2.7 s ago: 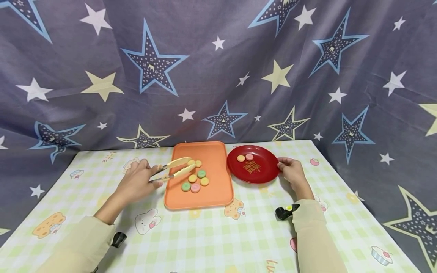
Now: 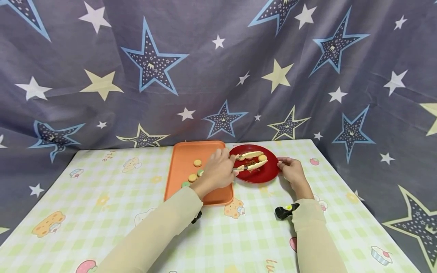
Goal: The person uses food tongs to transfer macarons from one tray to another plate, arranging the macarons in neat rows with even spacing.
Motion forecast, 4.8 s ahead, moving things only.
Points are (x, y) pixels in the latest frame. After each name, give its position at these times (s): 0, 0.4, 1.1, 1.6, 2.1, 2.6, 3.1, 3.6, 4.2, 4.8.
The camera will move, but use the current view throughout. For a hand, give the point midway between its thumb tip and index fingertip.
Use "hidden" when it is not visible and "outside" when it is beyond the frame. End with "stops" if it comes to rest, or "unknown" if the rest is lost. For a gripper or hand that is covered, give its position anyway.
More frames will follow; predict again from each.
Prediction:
cream-tipped food tongs: (241, 163) (245, 161) (241, 159) (240, 158) (239, 157) (237, 154) (226, 157) (212, 163) (194, 172) (180, 180)
left hand: (231, 164) (234, 161) (231, 160) (230, 160) (230, 160) (225, 157) (215, 159) (201, 164) (185, 174) (169, 182)

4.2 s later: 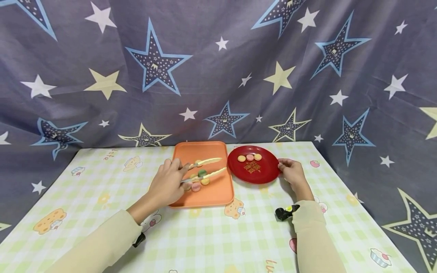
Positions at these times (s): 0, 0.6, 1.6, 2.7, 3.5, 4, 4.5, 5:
cream-tipped food tongs: (195, 172) (181, 179) (161, 193) (159, 195) (163, 180) (176, 173) (193, 167) (210, 165)
green macaron: (186, 184) (186, 184) (186, 184) (187, 184) (190, 172) (204, 164) (220, 160) (235, 159)
left hand: (187, 173) (171, 181) (148, 196) (146, 196) (149, 183) (164, 174) (183, 168) (199, 166)

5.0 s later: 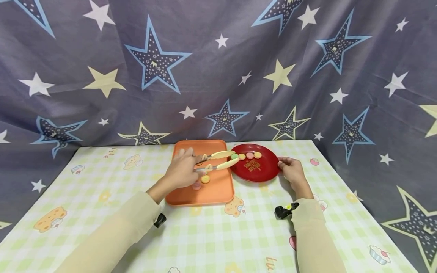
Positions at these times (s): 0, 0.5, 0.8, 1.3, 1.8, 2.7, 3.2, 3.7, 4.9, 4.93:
cream-tipped food tongs: (210, 163) (219, 163) (220, 163) (223, 160) (224, 160) (201, 156) (183, 161) (177, 165) stops
green macaron: (235, 157) (242, 159) (242, 159) (243, 161) stops
left hand: (199, 165) (210, 163) (211, 162) (211, 167) (213, 166) (192, 160) (173, 162) (165, 166) stops

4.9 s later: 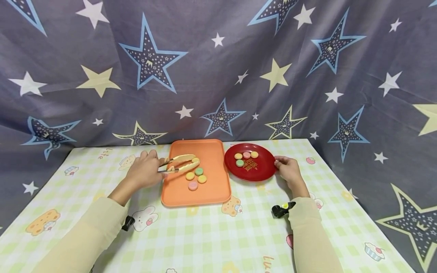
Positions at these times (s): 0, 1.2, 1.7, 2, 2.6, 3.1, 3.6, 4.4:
cream-tipped food tongs: (173, 165) (193, 159) (207, 160) (216, 160) (227, 163) stops
yellow macaron: (195, 160) (217, 153) (231, 155) (240, 157) (249, 161) stops
left hand: (163, 166) (183, 160) (198, 161) (207, 162) (216, 166) (217, 169) stops

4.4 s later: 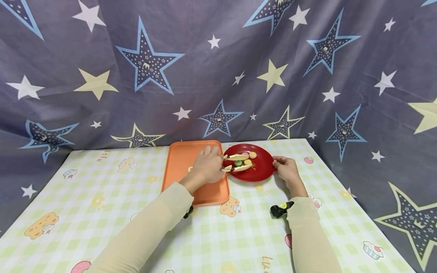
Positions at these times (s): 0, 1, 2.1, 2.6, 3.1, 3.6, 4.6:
cream-tipped food tongs: (228, 163) (211, 159) (172, 179) (162, 189) (159, 194) (159, 195) (158, 190)
left hand: (217, 169) (201, 161) (161, 182) (151, 192) (149, 196) (149, 198) (149, 193)

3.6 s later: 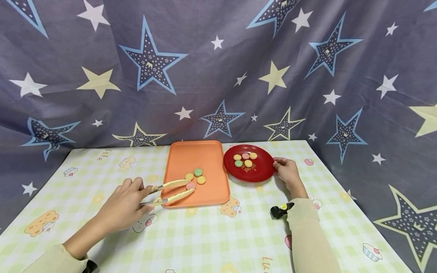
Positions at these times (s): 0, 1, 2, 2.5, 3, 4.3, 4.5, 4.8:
cream-tipped food tongs: (160, 194) (159, 189) (184, 167) (202, 164) (217, 163) (238, 165) stops
pink macaron: (190, 186) (190, 180) (212, 160) (229, 159) (242, 158) (257, 162) stops
left hand: (150, 197) (150, 192) (175, 170) (193, 166) (207, 163) (226, 171) stops

